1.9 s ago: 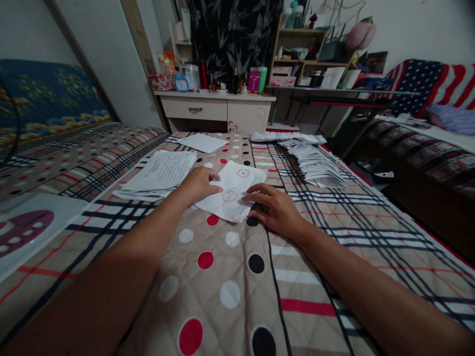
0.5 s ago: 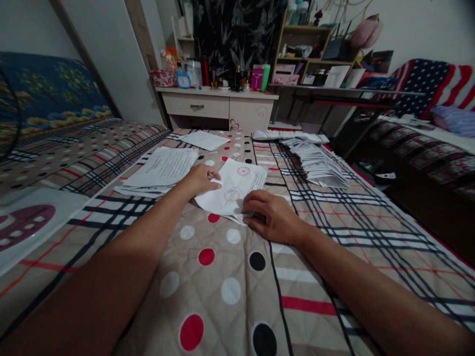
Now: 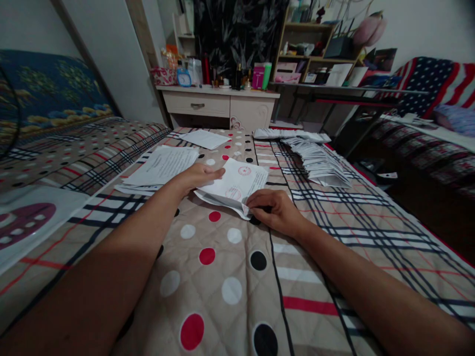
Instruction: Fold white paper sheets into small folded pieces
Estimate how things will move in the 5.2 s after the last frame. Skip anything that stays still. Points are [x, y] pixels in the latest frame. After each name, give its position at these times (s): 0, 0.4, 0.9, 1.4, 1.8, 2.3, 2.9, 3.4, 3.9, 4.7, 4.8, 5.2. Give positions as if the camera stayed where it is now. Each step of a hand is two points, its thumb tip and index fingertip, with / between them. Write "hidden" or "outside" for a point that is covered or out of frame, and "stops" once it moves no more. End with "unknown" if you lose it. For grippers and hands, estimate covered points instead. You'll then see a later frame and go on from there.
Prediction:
white paper sheet with red stamps: [236, 184] [247, 171] [250, 173] [243, 178] [248, 177] [248, 174] [247, 185] [253, 175] [244, 182] [259, 167] [254, 171] [259, 197]
paper sheet with gray printed picture: [217, 203] [228, 196] [181, 161] [179, 164] [172, 162] stops
right hand: [254, 211]/[246, 214] [275, 188]/[273, 189] [281, 186]/[279, 189] [277, 193]/[273, 192] [281, 182]/[278, 182] [272, 183]/[273, 178] [268, 191]/[271, 189] [276, 179]/[276, 177] [279, 185]/[275, 187] [276, 179]/[289, 170] [271, 182]/[282, 172] [267, 186]/[271, 177]

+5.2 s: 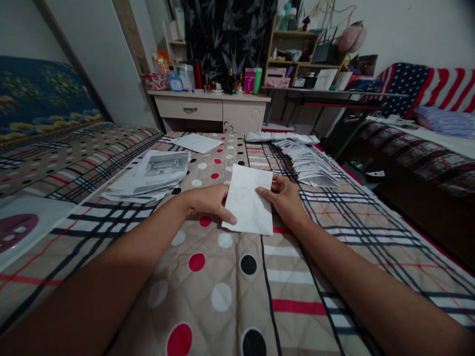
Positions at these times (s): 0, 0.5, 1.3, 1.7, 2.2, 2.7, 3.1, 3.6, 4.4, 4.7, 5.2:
white paper sheet with red stamps: [249, 200] [252, 192] [237, 218] [251, 184] [253, 183] [249, 185] [247, 189] [251, 188] [240, 195] stops
left hand: [235, 225]/[244, 211] [232, 207]/[220, 212] [239, 176]/[229, 188] [227, 167]/[222, 173] [241, 204]/[246, 202] [242, 198]/[235, 203] [233, 196]/[234, 193] [235, 198]/[244, 201] [225, 194]/[228, 201] [239, 203]/[229, 202] [242, 202]/[232, 195]
right hand: [256, 189]/[261, 180] [266, 182]/[268, 180] [253, 189]/[260, 204] [271, 180]/[273, 188] [267, 184]/[270, 186] [249, 199]/[252, 200] [254, 200]/[255, 199] [271, 200]/[259, 193] [251, 199]/[257, 208] [250, 200]/[252, 188] [250, 200]/[246, 197]

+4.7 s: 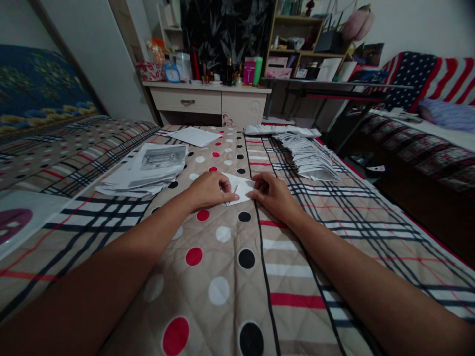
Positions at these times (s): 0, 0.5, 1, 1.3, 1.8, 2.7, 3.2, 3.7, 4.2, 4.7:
left hand: [238, 197]/[228, 196] [241, 196]/[230, 189] [240, 204]/[230, 189] [240, 203]/[230, 189] [228, 177]/[220, 169] [232, 191]/[231, 169] [222, 184]/[224, 174] [226, 188]/[224, 179] [240, 197]/[237, 176] [241, 198]/[241, 175]
right hand: [250, 194]/[251, 182] [249, 194]/[245, 191] [261, 189]/[256, 179] [249, 193]/[255, 180] [251, 191]/[260, 184] [257, 189]/[256, 178] [253, 193]/[240, 189] [255, 190]/[254, 186] [249, 191]/[253, 173] [253, 191]/[252, 181]

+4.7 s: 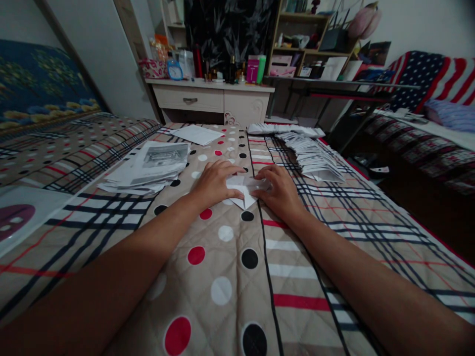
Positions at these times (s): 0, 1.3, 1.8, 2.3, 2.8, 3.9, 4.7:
white paper sheet with red stamps: [246, 190] [244, 190] [244, 188] [249, 173] [243, 184] stops
left hand: [244, 197]/[244, 174] [228, 189]/[226, 176] [234, 192]/[230, 181] [225, 166]/[230, 173] [226, 190]/[232, 191] [219, 182]/[224, 180] [231, 183]/[233, 183]
right hand: [256, 190]/[255, 180] [265, 188]/[264, 175] [256, 189]/[260, 184] [277, 177]/[272, 177] [262, 194]/[257, 193] [271, 188]/[265, 185] [260, 190]/[258, 184]

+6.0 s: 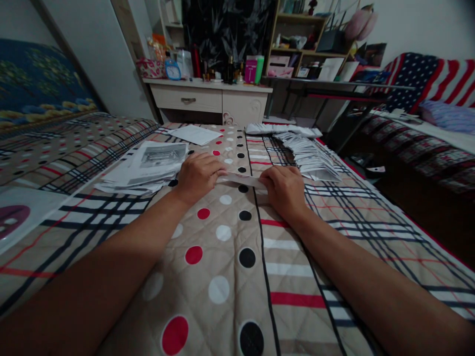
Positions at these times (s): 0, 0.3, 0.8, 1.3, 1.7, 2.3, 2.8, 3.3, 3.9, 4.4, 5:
white paper sheet with red stamps: [242, 180] [242, 178] [238, 178] [255, 166] [247, 170] [251, 181] [251, 185] [257, 178] stops
left hand: [229, 171]/[223, 173] [227, 164]/[215, 171] [223, 151]/[213, 164] [242, 162]/[235, 168] [253, 180]/[246, 187] [249, 181]/[246, 190] [245, 187]/[243, 190] [238, 183]/[255, 182] [235, 187]/[251, 180] [245, 191]/[249, 192] [248, 192]/[253, 193]
right hand: [264, 176]/[262, 181] [266, 175]/[265, 179] [262, 177]/[265, 185] [267, 173]/[268, 177] [252, 189]/[254, 188] [251, 189]/[255, 191] [256, 184]/[259, 188] [264, 182]/[267, 187] [270, 179]/[272, 186] [257, 190]/[257, 177] [262, 182]/[264, 183]

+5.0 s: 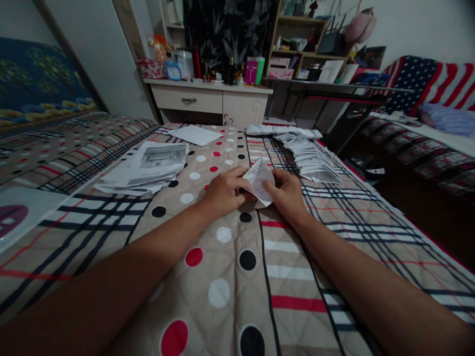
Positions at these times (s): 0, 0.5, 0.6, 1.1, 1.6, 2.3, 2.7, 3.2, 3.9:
white paper sheet with red stamps: [259, 181] [249, 183] [250, 184] [250, 202] [253, 195] [251, 192] [251, 193] [250, 199] [249, 201]
left hand: [248, 193]/[253, 194] [251, 185]/[247, 174] [253, 188]/[248, 165] [258, 182]/[251, 180] [254, 185]/[252, 174] [244, 177]/[242, 171] [246, 179]/[243, 172] [257, 187]/[250, 181] [255, 176]/[250, 184]
right hand: [263, 183]/[265, 184] [258, 178]/[259, 175] [256, 180]/[257, 177] [253, 185]/[256, 189] [257, 180]/[256, 184] [250, 190]/[253, 174] [258, 182]/[257, 181] [257, 181]/[258, 185] [250, 188]/[256, 180]

